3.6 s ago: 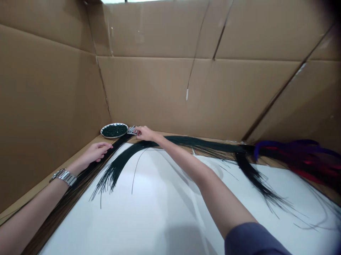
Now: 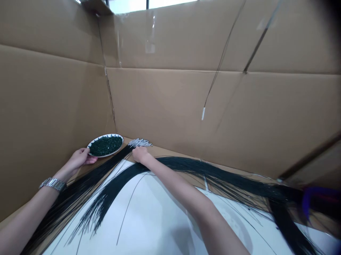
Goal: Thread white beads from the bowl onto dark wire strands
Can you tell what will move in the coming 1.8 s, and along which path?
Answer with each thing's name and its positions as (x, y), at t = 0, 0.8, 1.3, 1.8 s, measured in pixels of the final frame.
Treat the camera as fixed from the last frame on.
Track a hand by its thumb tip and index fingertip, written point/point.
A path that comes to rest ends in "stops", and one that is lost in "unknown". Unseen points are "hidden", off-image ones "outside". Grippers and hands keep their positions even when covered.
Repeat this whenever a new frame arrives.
white bowl of green beads: (106, 145) (107, 146) (110, 145) (125, 146)
left hand: (92, 150)/(94, 152) (94, 151)/(96, 152) (98, 150)/(100, 151) (113, 150)/(114, 151)
right hand: (133, 157)/(134, 153) (125, 156)/(127, 155) (123, 155)/(125, 155) (146, 159)/(146, 156)

